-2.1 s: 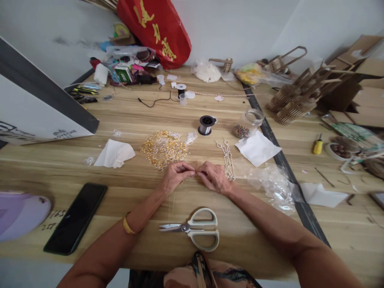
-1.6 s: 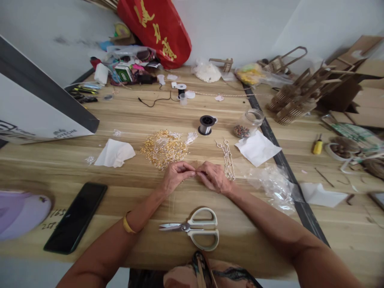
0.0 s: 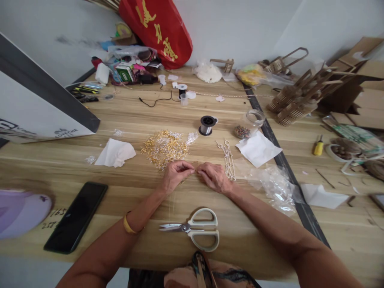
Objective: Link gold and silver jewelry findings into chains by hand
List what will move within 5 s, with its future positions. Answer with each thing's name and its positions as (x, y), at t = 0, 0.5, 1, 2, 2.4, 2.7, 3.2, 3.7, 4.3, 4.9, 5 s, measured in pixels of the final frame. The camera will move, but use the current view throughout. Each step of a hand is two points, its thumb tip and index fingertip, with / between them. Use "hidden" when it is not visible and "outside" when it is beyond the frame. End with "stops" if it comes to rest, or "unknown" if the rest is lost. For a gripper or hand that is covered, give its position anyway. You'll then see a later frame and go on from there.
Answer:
left hand: (196, 172)/(194, 170) (195, 171)/(196, 169) (196, 171)/(195, 166) (196, 173)/(196, 170) (195, 172)/(195, 168) (195, 171)/(195, 166) (195, 170)/(194, 167) (195, 171)/(194, 168) (198, 179)/(199, 178) (196, 175)/(197, 175) (195, 173)/(196, 172)
right hand: (199, 173)/(197, 173) (199, 173)/(196, 173) (211, 161)/(205, 161) (229, 158)/(224, 161) (219, 150)/(217, 150) (195, 177)/(193, 165) (225, 171)/(224, 173) (225, 172)/(225, 175) (193, 158)/(193, 159) (193, 158)/(192, 158) (194, 163)/(192, 161)

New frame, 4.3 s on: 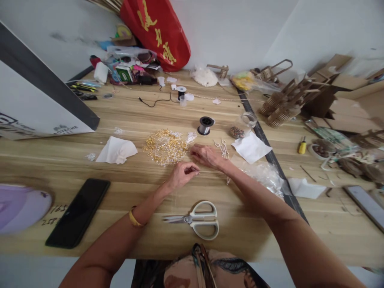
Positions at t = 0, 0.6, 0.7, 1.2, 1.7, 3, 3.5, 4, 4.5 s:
thin strand with gold and silver beads: (199, 172) (198, 168) (196, 165) (194, 165) (194, 165) (189, 173) (190, 172) (195, 167) (195, 168)
left hand: (199, 174)/(200, 173) (197, 170)/(198, 170) (196, 168)/(197, 168) (193, 167)/(193, 165) (193, 166)/(192, 164) (187, 155)/(187, 157) (191, 154)/(191, 157) (197, 160)/(194, 161) (197, 162)/(195, 163)
right hand: (193, 155)/(193, 156) (194, 154)/(193, 154) (195, 159)/(193, 157) (195, 168)/(192, 166) (197, 168)/(194, 169) (202, 163)/(201, 165) (203, 163)/(201, 164) (202, 166)/(201, 168) (201, 168)/(201, 169)

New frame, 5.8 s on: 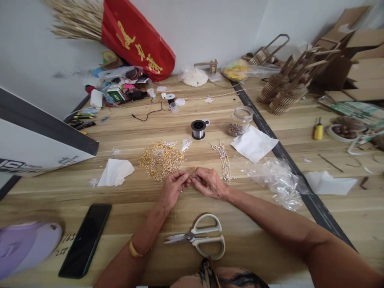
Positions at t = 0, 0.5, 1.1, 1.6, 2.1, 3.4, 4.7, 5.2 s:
thin strand with gold and silver beads: (188, 182) (188, 181) (188, 181) (188, 182) (187, 182) (186, 183) (182, 189) (183, 188)
left hand: (190, 176)/(189, 178) (191, 177)/(190, 177) (191, 179)/(189, 178) (190, 178)/(190, 180) (190, 177)/(189, 180) (188, 176)/(187, 179) (177, 169)/(179, 169) (177, 168)/(178, 168)

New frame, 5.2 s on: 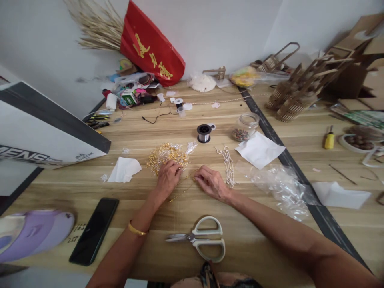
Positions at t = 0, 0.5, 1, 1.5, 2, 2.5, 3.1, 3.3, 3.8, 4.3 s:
left hand: (182, 169)/(183, 169) (178, 167)/(180, 168) (175, 167)/(179, 168) (175, 168)/(179, 169) (180, 174)/(181, 176) (178, 174)/(180, 176) (180, 174)/(181, 177) (181, 174)/(182, 177) (188, 173)/(187, 174) (192, 176)/(191, 178)

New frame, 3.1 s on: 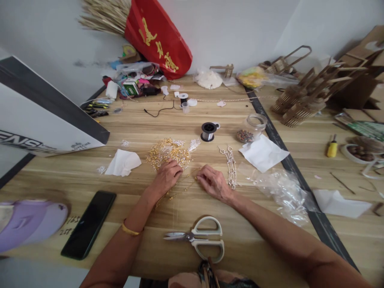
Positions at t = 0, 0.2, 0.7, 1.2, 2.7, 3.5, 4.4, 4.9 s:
left hand: (183, 171)/(183, 175) (183, 172)/(183, 175) (192, 171)/(190, 172) (196, 175)/(194, 176) stops

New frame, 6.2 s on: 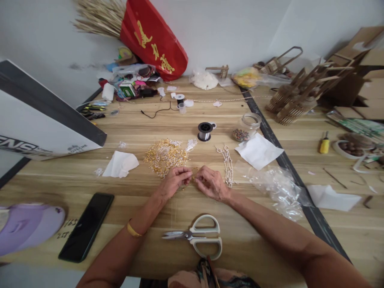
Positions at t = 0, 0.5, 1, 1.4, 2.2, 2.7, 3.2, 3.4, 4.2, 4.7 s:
right hand: (197, 180)/(196, 182) (197, 180)/(197, 182) (197, 180)/(197, 181) (197, 180)/(197, 181) (197, 181)/(196, 181) (197, 180)/(196, 181) (197, 180)/(197, 182) (196, 180)/(196, 182) (207, 170)/(202, 173) (209, 167)/(205, 172)

